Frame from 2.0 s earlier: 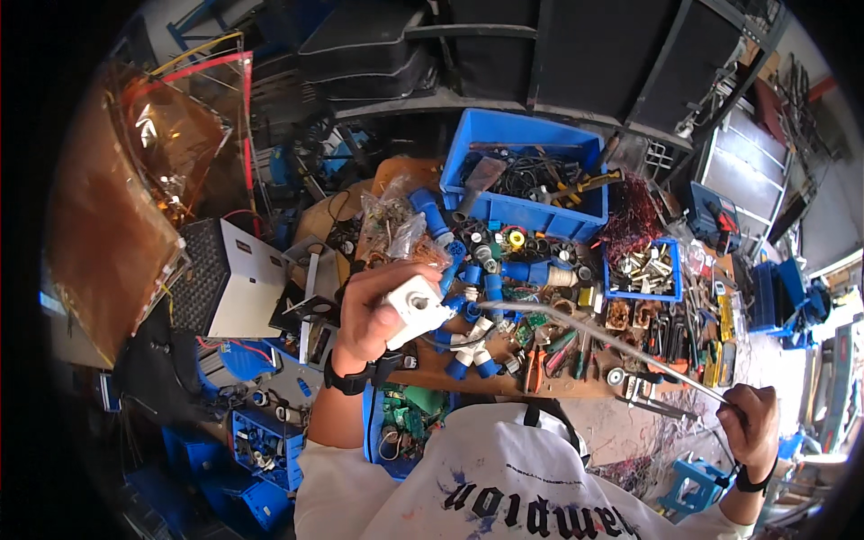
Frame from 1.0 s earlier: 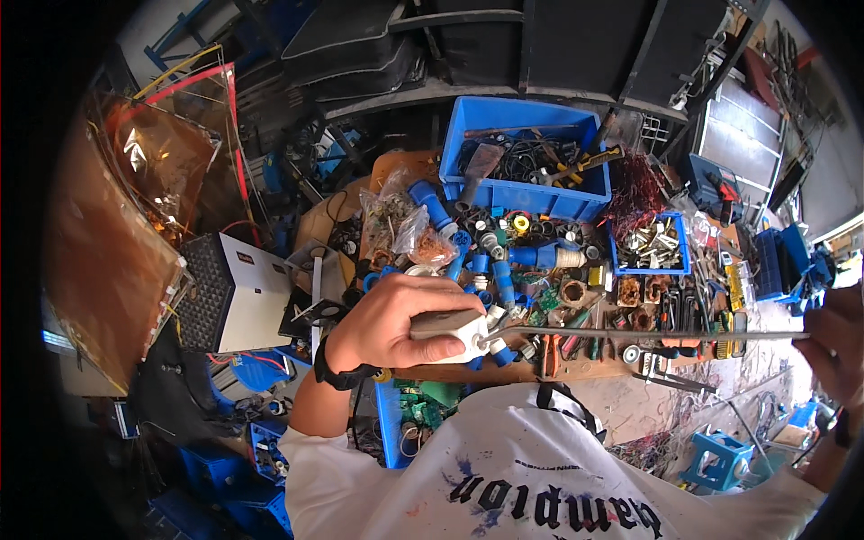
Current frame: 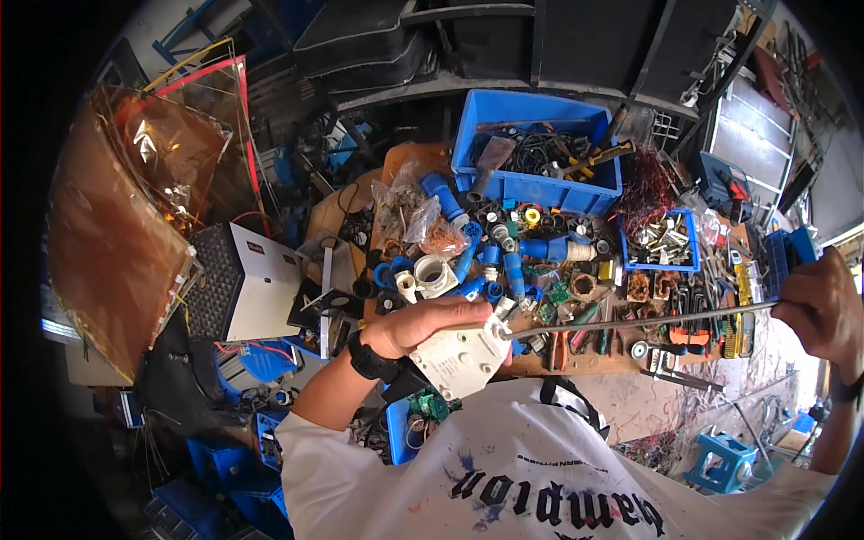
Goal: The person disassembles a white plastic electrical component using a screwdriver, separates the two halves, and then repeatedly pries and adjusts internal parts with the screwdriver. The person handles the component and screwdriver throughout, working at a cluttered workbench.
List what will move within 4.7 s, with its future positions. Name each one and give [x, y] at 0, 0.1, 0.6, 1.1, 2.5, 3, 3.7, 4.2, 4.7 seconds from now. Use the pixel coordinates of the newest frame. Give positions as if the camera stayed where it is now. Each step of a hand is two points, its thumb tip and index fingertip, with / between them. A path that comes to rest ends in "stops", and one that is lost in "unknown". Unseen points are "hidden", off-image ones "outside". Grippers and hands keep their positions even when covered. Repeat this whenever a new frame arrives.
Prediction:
white plastic socket cover with red window: [456, 344] [456, 346] [465, 349] [468, 356] [481, 373] [480, 395] [483, 385] [484, 409] [479, 403]
white plastic socket base plate: [460, 359] [461, 359] [469, 361] [469, 369] [483, 382] [482, 404] [484, 393] [484, 418] [480, 411]
long gray rod-like screwdriver: [643, 321] [637, 319] [629, 320] [617, 333] [635, 338] [618, 359] [624, 359] [615, 385] [603, 379]
left hand: [488, 307]/[504, 353] [484, 301]/[504, 351] [492, 308]/[510, 373] [489, 318]/[510, 379] [515, 331]/[523, 382] [511, 357]/[521, 411] [511, 345]/[524, 412] [517, 377]/[520, 436] [502, 364]/[520, 431]
right hand: [778, 316]/[800, 311] [769, 313]/[787, 307] [744, 311]/[764, 308] [724, 315]/[744, 313] [741, 325]/[760, 320] [717, 337]/[734, 337] [722, 351]/[737, 347] [711, 366]/[724, 365] [694, 363]/[708, 364]

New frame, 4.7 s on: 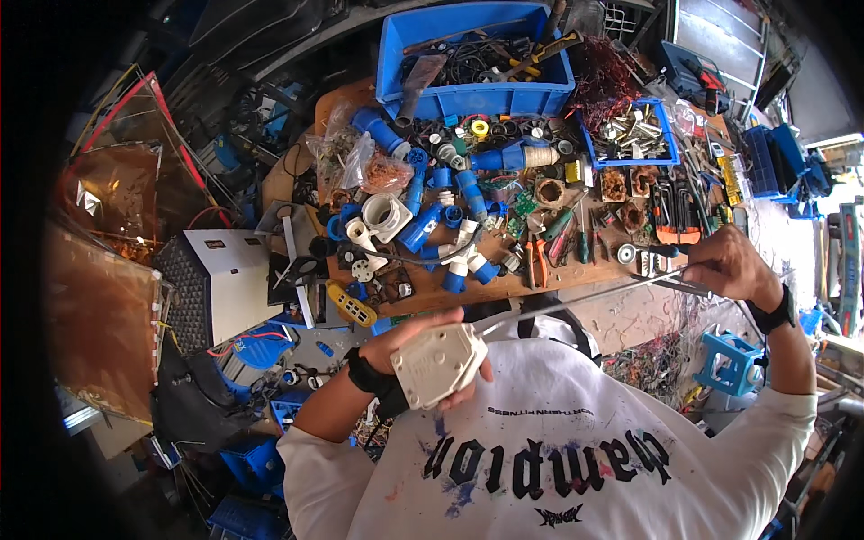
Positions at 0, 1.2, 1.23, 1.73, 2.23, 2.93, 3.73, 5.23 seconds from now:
white plastic socket cover with red window: [436, 355] [495, 200] [494, 200] [516, 151] [524, 131] [497, 118] [490, 115] [452, 122]
white plastic socket base plate: [439, 364] [479, 164] [481, 161] [510, 193] [513, 167] [488, 160] [472, 163] [428, 152]
long gray rod-like screwdriver: [582, 300] [617, 248] [619, 251] [630, 257] [644, 232] [602, 225] [566, 219] [513, 220]
left hand: [454, 305]/[489, 380] [402, 210]/[433, 138] [408, 198]/[435, 133] [447, 147]/[496, 100] [421, 110]/[490, 89] [410, 98]/[485, 62] [403, 102]/[472, 58] [370, 111]/[419, 88]
right hand: [689, 273]/[706, 274] [706, 313]/[711, 313] [706, 318]/[710, 317] [714, 326]/[717, 334] [719, 302]/[720, 294] [679, 281]/[685, 290] [635, 270]/[641, 287] [567, 265]/[577, 287]

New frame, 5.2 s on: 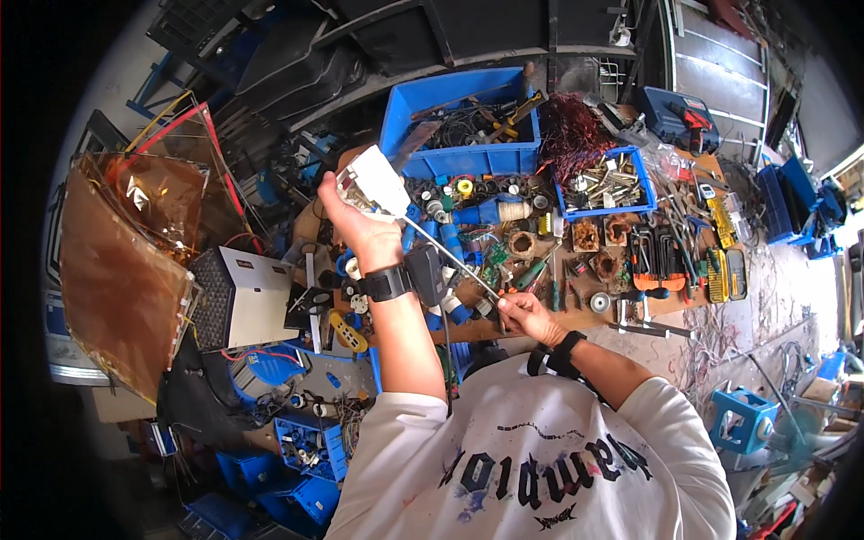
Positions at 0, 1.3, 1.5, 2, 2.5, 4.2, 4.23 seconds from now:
white plastic socket cover with red window: [377, 181] [371, 180] [379, 172] [397, 145] [417, 127] [440, 241] [440, 239]
white plastic socket base plate: [360, 201] [366, 202] [373, 199] [384, 166] [400, 143] [515, 200] [517, 199]
long gray rod-like screwdriver: [454, 259] [480, 248] [482, 255] [467, 242] [460, 245] [522, 261] [524, 261]
left hand: [322, 175]/[357, 158] [329, 162]/[352, 149] [333, 156]/[357, 144] [347, 126]/[364, 124] [371, 101]/[380, 106] [408, 231]/[442, 227] [407, 230]/[443, 225]
right hand: [501, 299]/[514, 321] [532, 282]/[540, 294] [527, 290]/[537, 305] [501, 285]/[507, 308] [484, 283]/[487, 308] [527, 303]/[525, 329] [530, 305]/[528, 331]

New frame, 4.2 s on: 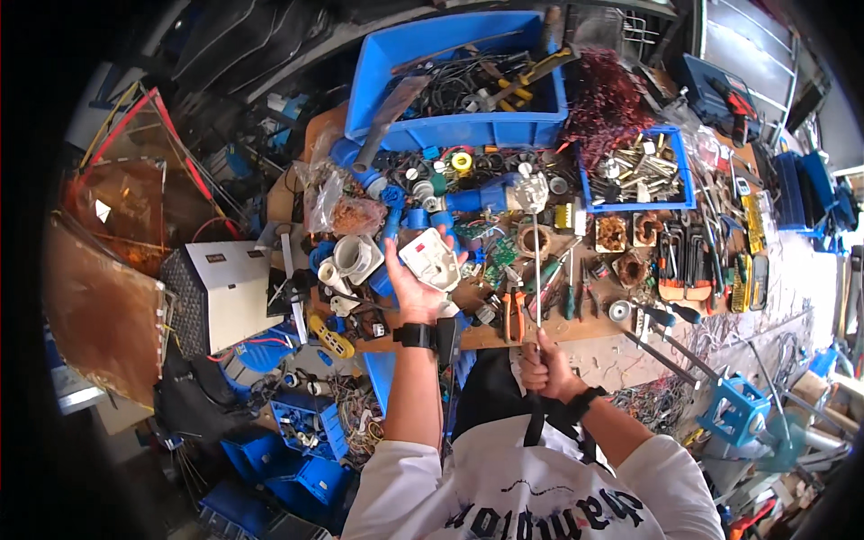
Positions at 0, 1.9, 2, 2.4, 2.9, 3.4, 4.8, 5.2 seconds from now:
white plastic socket cover with red window: [429, 259] [417, 277] [416, 278] [418, 281] [413, 273] stops
white plastic socket base plate: [531, 190] [571, 239] [571, 241] [563, 253] [548, 258] [450, 292] [422, 295] [371, 353]
long gray rod-like screwdriver: [537, 273] [586, 315] [586, 316] [579, 320] [570, 325] [515, 356] [552, 280] [473, 90]
left hand: [386, 241]/[433, 230] [383, 262]/[405, 250] [384, 263]/[405, 249] [384, 263]/[406, 247] [381, 267]/[381, 262] [410, 270]/[439, 252] [405, 282]/[416, 266] [358, 346]/[363, 329]
right hand: [544, 329]/[540, 362] [592, 380]/[590, 399] [592, 380]/[590, 399] [587, 385]/[589, 401] [579, 387]/[582, 406] [543, 407]/[554, 420] [566, 373]/[570, 371] [543, 161]/[542, 136]

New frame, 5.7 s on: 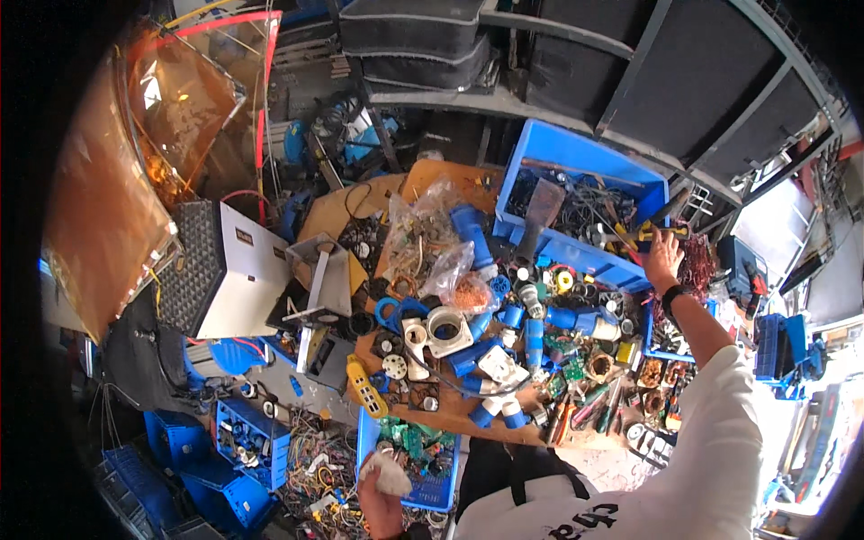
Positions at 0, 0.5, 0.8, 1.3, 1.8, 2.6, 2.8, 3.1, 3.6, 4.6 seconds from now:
white plastic socket cover with red window: [501, 366] [501, 366] [501, 366] [490, 373] [549, 378] [717, 482] [721, 485] [725, 490] [731, 488] [713, 500]
white plastic socket base plate: [387, 474] [563, 403] [608, 418] [629, 454] [650, 460] [728, 486] [733, 489] [740, 489] [744, 491] [737, 507]
left hand: [376, 468]/[376, 455] [554, 405]/[552, 386] [561, 400]/[557, 382] [484, 359]/[483, 345] [534, 391]/[535, 378] [710, 517]/[717, 486] [711, 521]/[720, 489] [714, 527]/[728, 492] [725, 522]/[730, 492] [716, 520]/[720, 495]
right hand: [645, 254]/[654, 232] [589, 424]/[575, 418] [616, 442]/[610, 438] [642, 466]/[635, 465] [667, 468]/[661, 465] [731, 493]/[736, 470] [733, 498]/[738, 475] [732, 503]/[743, 477] [734, 506]/[747, 476] [722, 526]/[738, 496]

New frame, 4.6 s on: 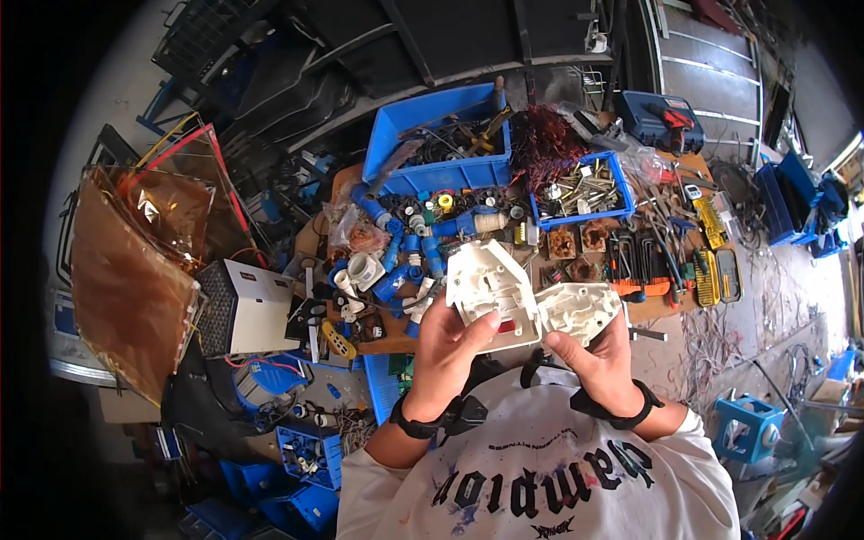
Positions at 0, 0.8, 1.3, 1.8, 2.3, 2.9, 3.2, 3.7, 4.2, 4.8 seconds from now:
white plastic socket cover with red window: [490, 293] [482, 286] [432, 298] [390, 318] [383, 328] [377, 334] [379, 331] [431, 274] [448, 274] [462, 287]
white plastic socket base plate: [578, 310] [588, 311] [597, 311] [591, 317] [591, 324] [588, 324] [591, 322] [599, 319] [605, 319] [584, 357]
left hand: [493, 316]/[489, 282] [459, 298]/[495, 279] [441, 296]/[465, 313] [406, 319]/[428, 357] [406, 333]/[422, 365] [395, 316]/[406, 347] [390, 314]/[406, 320] [425, 277]/[433, 250] [451, 311]/[438, 250] [478, 319]/[447, 269]
right hand: [550, 339]/[573, 294] [575, 335]/[593, 293] [584, 332]/[600, 292] [581, 336]/[595, 297] [581, 341]/[595, 303] [580, 340]/[592, 304] [584, 338]/[595, 303] [594, 332]/[605, 299] [599, 332]/[610, 301] [576, 387]/[577, 341]

